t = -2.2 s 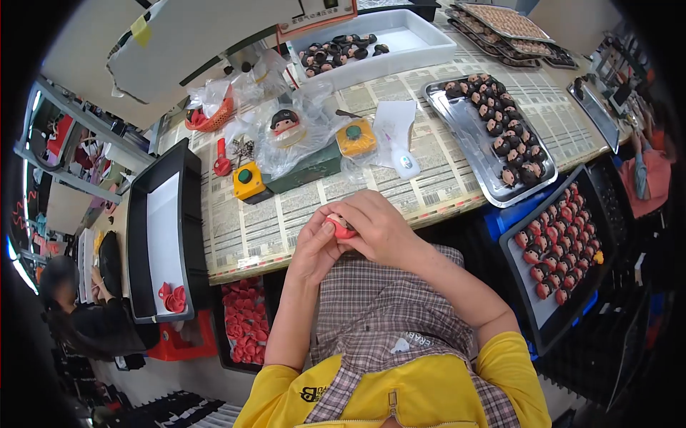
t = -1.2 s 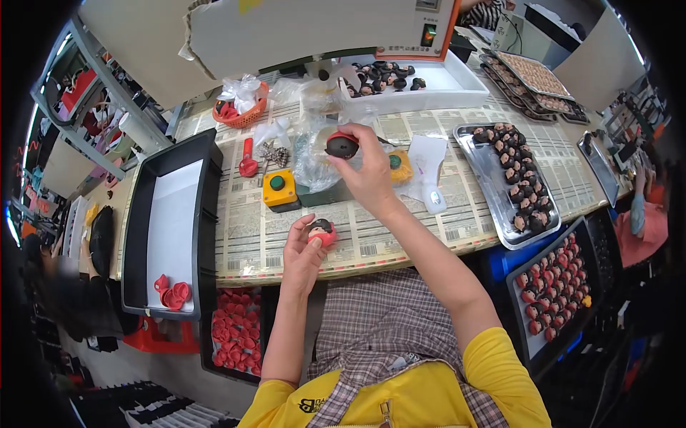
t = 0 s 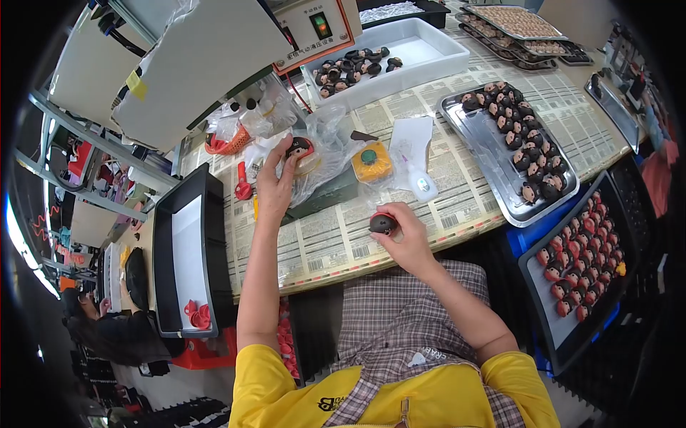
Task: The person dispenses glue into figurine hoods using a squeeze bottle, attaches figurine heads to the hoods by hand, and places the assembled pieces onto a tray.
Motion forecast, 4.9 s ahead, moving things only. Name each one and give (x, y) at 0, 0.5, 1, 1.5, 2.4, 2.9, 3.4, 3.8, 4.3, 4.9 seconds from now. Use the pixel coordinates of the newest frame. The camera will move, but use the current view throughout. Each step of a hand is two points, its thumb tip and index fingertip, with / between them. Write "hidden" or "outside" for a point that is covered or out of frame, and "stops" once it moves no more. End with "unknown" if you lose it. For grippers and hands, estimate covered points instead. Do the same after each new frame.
figurine head with red hood: (383, 224) (383, 223) (411, 218) (436, 228) (430, 254) (431, 259) (435, 262) (433, 263) (456, 274) (587, 318)
left hand: (296, 157)/(290, 139) (297, 159)/(290, 141) (363, 187)/(365, 159) (372, 183)/(378, 156) (408, 247)/(416, 230) (409, 249)/(417, 237) (419, 250)/(426, 237) (416, 246)/(426, 235) (417, 245)/(425, 243) (447, 260)/(455, 250)
right hand: (375, 234)/(381, 209) (376, 233)/(384, 209) (401, 226)/(412, 195) (417, 239)/(435, 204) (425, 264)/(430, 231) (426, 269)/(429, 238) (427, 271)/(430, 239) (441, 258)/(437, 243) (434, 277)/(446, 249) (582, 317)/(591, 310)

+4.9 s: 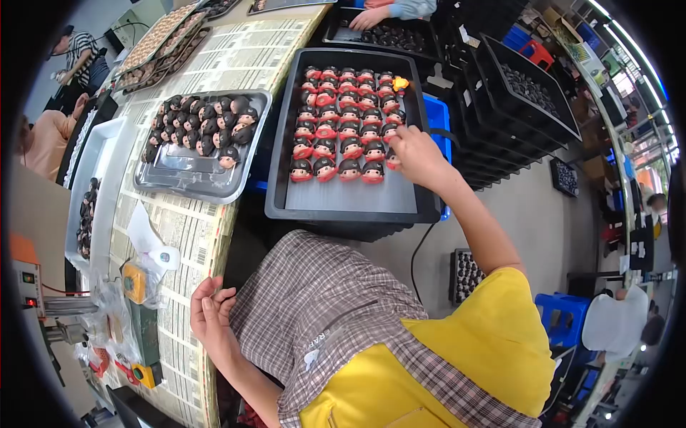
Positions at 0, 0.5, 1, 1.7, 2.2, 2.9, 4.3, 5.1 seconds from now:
figurine head with red hood: (394, 159) hidden hidden hidden hidden (353, 212) stops
red figurine hood: outside outside outside outside outside (182, 352) stops
white glue squeeze bottle: (163, 257) (163, 257) (163, 257) (163, 238) (158, 247) (184, 336) (190, 350) (192, 352)
left hand: (202, 296)/(208, 279) (207, 289)/(214, 276) (172, 397)/(178, 395) outside outside (172, 359)/(165, 343) (167, 371)/(170, 347) (164, 371)/(167, 348)
right hand: (398, 160)/(397, 146) (370, 177)/(367, 159) (169, 266)/(155, 242) (165, 248)/(156, 232) (159, 263)/(149, 248) (192, 347)/(166, 337) (194, 363)/(183, 346) (200, 360)/(190, 348)

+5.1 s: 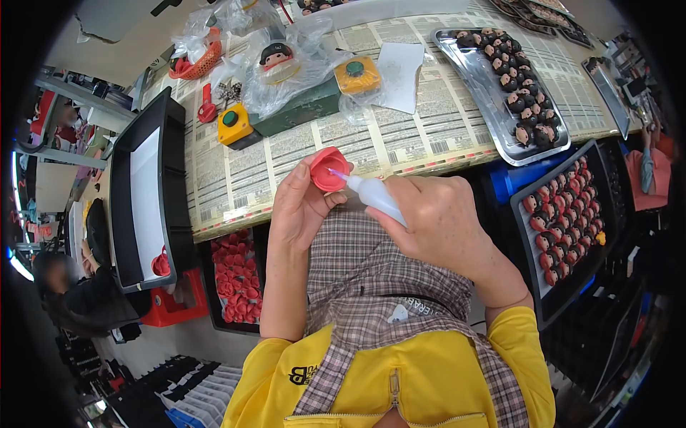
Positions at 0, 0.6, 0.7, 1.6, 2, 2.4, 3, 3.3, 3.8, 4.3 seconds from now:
white glue squeeze bottle: (376, 197) (377, 192) (377, 193) (385, 196) (384, 197) (384, 203) (391, 207) (388, 210) (389, 198) (390, 192)
right hand: (381, 215)/(394, 198) (381, 214)/(395, 193) (380, 207)/(400, 199) (387, 212)/(408, 201) (387, 217)/(404, 201) (386, 218)/(407, 208) (391, 223)/(414, 211) (388, 226)/(411, 214) (387, 217)/(410, 204) (388, 210)/(411, 201)

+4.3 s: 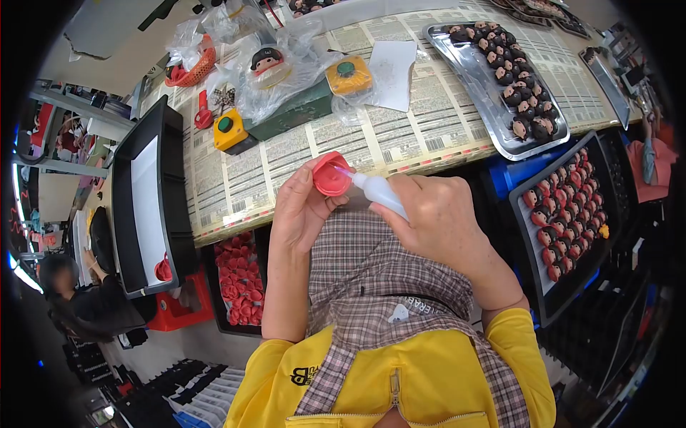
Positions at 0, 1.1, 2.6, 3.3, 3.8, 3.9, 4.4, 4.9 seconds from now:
red figurine hood: (331, 174) (321, 171) (326, 159) (350, 156) (347, 170) (350, 171) (354, 177) (355, 175)
white glue squeeze bottle: (381, 193) (379, 201) (399, 82) (399, 91) stops
black-haired figurine head: (511, 97) (511, 97) (511, 97) (501, 95) (486, 83) (442, 101) (365, 175) (366, 174)
left hand: (304, 166)/(330, 156) (298, 172)/(316, 152) (297, 159)/(322, 142) (322, 158)/(343, 137) (322, 174)/(340, 149) (324, 174)/(338, 150) (343, 181)/(351, 155) (349, 181)/(355, 154)
right hand: (380, 211)/(403, 200) (376, 215)/(396, 204) (392, 95)/(411, 81) (504, 95)/(511, 92) (483, 86)/(491, 77) (445, 117)/(451, 93) (377, 195)/(370, 163) (376, 194)/(370, 164)

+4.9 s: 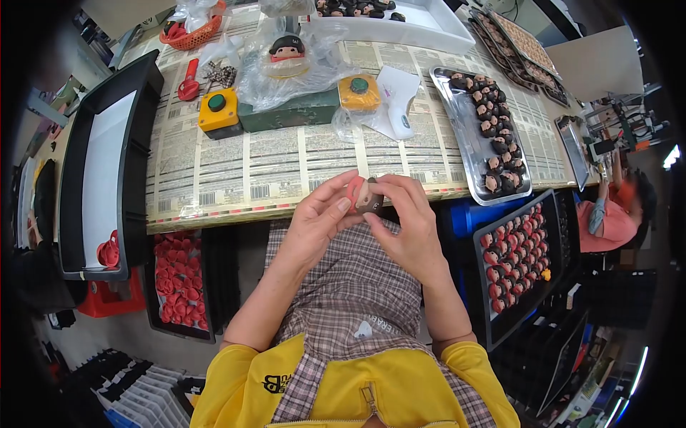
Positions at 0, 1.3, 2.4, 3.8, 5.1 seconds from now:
black-haired figurine head: (369, 196) (372, 192) (372, 193) (380, 204) (369, 209)
left hand: (347, 198)/(355, 173) (346, 191)/(354, 174) (347, 185)/(359, 180) (361, 211)/(363, 179) (347, 212)/(361, 185)
right hand: (372, 217)/(378, 188) (357, 212)/(376, 168) (360, 201)/(376, 169) (367, 224)/(374, 186) (364, 227)/(367, 192)

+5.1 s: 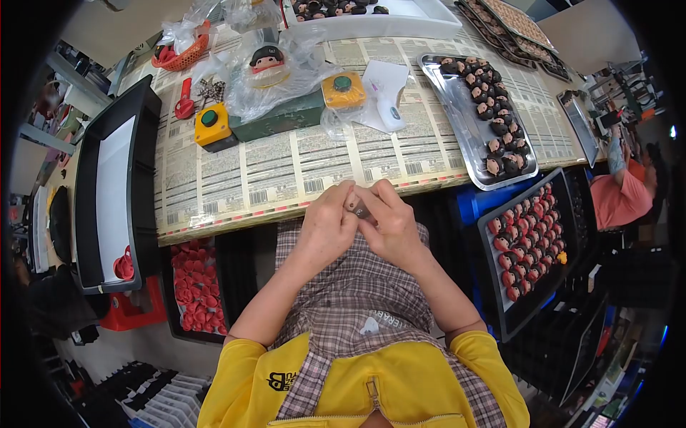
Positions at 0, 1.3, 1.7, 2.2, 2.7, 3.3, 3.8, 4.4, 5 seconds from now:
red figurine hood: hidden (340, 200) (342, 198) (340, 189) (338, 195) (335, 190) (338, 187) (332, 181) (320, 186)
black-haired figurine head: (358, 204) (357, 204) (356, 202) (355, 195) (353, 198) (352, 198) (354, 197) (362, 182) (371, 146)
left hand: (341, 209)/(352, 181) (345, 209)/(350, 186) (345, 205)/(351, 182) (346, 196)/(348, 178) (335, 203)/(343, 178) (345, 195)/(344, 177) (346, 190)/(344, 175) (323, 179)/(332, 162) (302, 185)/(311, 169)
right hand: (359, 222)/(357, 188) (356, 221)/(358, 189) (354, 219)/(357, 190) (350, 213)/(355, 179) (348, 209)/(348, 183) (344, 209)/(348, 184) (346, 210)/(351, 185) (347, 201)/(350, 164) (368, 156)/(375, 136)

